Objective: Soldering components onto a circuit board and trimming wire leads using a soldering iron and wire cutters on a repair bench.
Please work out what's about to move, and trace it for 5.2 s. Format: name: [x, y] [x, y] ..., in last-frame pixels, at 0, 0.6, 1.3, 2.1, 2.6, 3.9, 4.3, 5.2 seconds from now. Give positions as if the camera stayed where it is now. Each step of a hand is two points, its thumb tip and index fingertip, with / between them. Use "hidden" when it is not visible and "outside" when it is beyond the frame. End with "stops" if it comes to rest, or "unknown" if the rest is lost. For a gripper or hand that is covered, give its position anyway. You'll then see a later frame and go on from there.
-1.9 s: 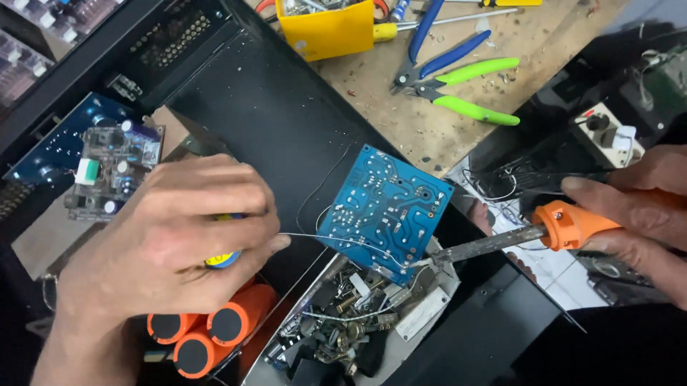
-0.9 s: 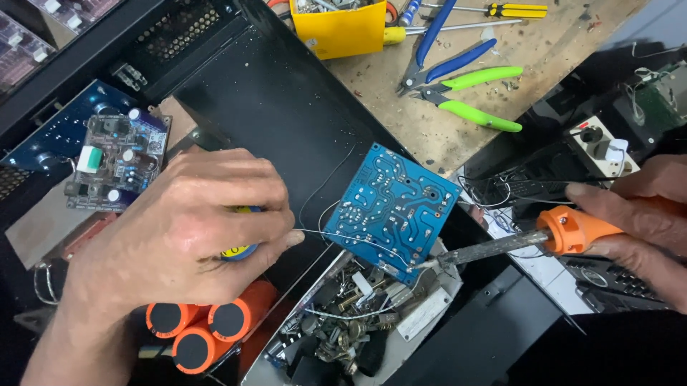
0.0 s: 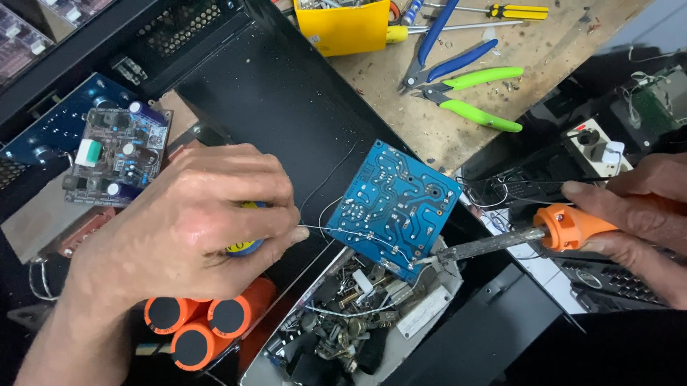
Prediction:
right hand: [599, 250]/[569, 182] [597, 246]/[571, 180] [599, 244]/[570, 182] [601, 243]/[573, 180] [608, 242]/[579, 177] [603, 242]/[581, 173] [603, 240]/[580, 176] [604, 241]/[578, 178]

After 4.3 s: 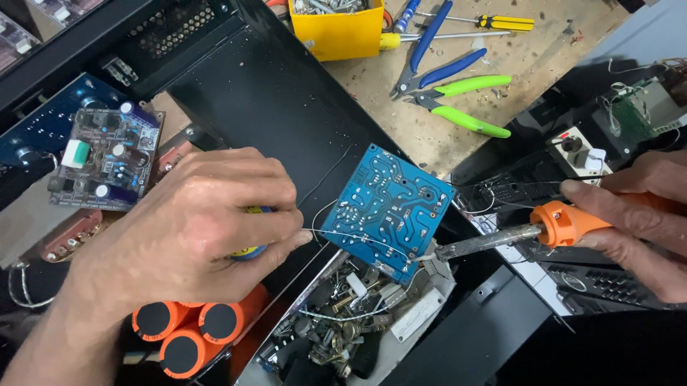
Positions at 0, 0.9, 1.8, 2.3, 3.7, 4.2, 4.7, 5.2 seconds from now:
orange-handled soldering iron: [555, 225] [555, 224] [555, 222] [553, 224] [589, 186] [587, 188] [585, 187] [582, 186]
blue spool of solder wire: [248, 233] [246, 233] [247, 233] [249, 233] [288, 197] [300, 205] stops
left hand: [309, 227]/[271, 241] [309, 229]/[264, 245] [309, 230]/[271, 244] [314, 232]/[281, 242] [335, 183]/[313, 201] [348, 196]/[323, 206] [348, 192]/[321, 204] [346, 190]/[323, 206]
right hand: [590, 243]/[567, 180] [591, 243]/[565, 183] [588, 242]/[565, 181] [589, 244]/[563, 181] [625, 214]/[608, 147] [618, 218]/[607, 149] stops

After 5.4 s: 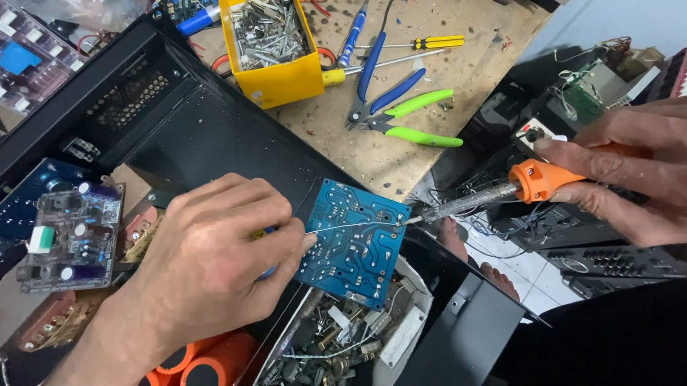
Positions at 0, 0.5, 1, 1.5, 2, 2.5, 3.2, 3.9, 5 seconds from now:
blue spool of solder wire: [260, 250] [267, 250] [273, 249] [276, 246] [279, 242] [273, 240] [284, 240] [268, 245] [212, 235]
left hand: [305, 232]/[284, 248] [309, 231]/[289, 251] [313, 231]/[292, 254] [319, 229]/[294, 252] [319, 231]/[300, 251] [310, 227]/[294, 250] [323, 232]/[299, 255] [315, 226]/[285, 246] [239, 233]/[215, 225]
right hand: [567, 207]/[539, 145] [565, 207]/[538, 143] [567, 206]/[540, 144] [565, 203]/[539, 140] [565, 204]/[540, 143] [570, 198]/[544, 136] [571, 201]/[541, 141] [572, 197]/[547, 133] unknown

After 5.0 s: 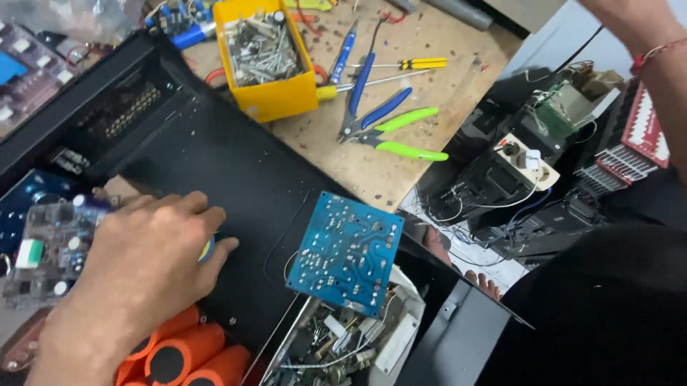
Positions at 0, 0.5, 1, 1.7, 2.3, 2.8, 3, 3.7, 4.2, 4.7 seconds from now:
orange-handled soldering iron: hidden hidden hidden [519, 184] [512, 217] [509, 215] [506, 217] [501, 218] stops
blue spool of solder wire: [205, 249] [218, 252] [214, 263] [179, 333] hidden hidden hidden [268, 287] [270, 289] [275, 287]
left hand: [233, 247]/[208, 239] [237, 260]/[215, 242] [188, 244]/[219, 229] [241, 317]/[233, 325] [300, 298]/[267, 315] [302, 304]/[290, 302] [288, 296]/[289, 306] [302, 288]/[298, 288] [307, 286]/[298, 297] [304, 284]/[299, 295]

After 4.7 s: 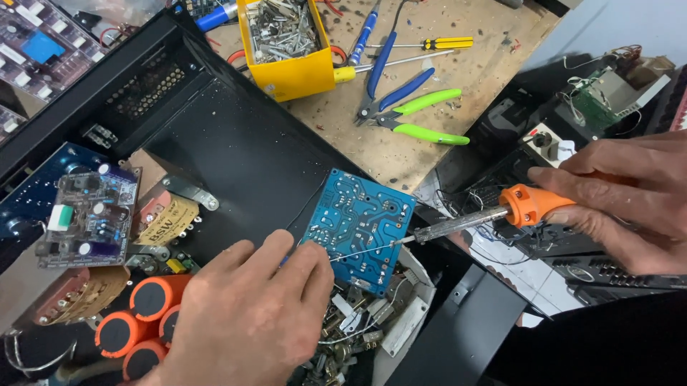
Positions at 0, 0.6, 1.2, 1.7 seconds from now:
left hand: [314, 260]/[309, 271] [322, 266]/[315, 270] [318, 262]/[314, 267] [328, 267]/[322, 263]

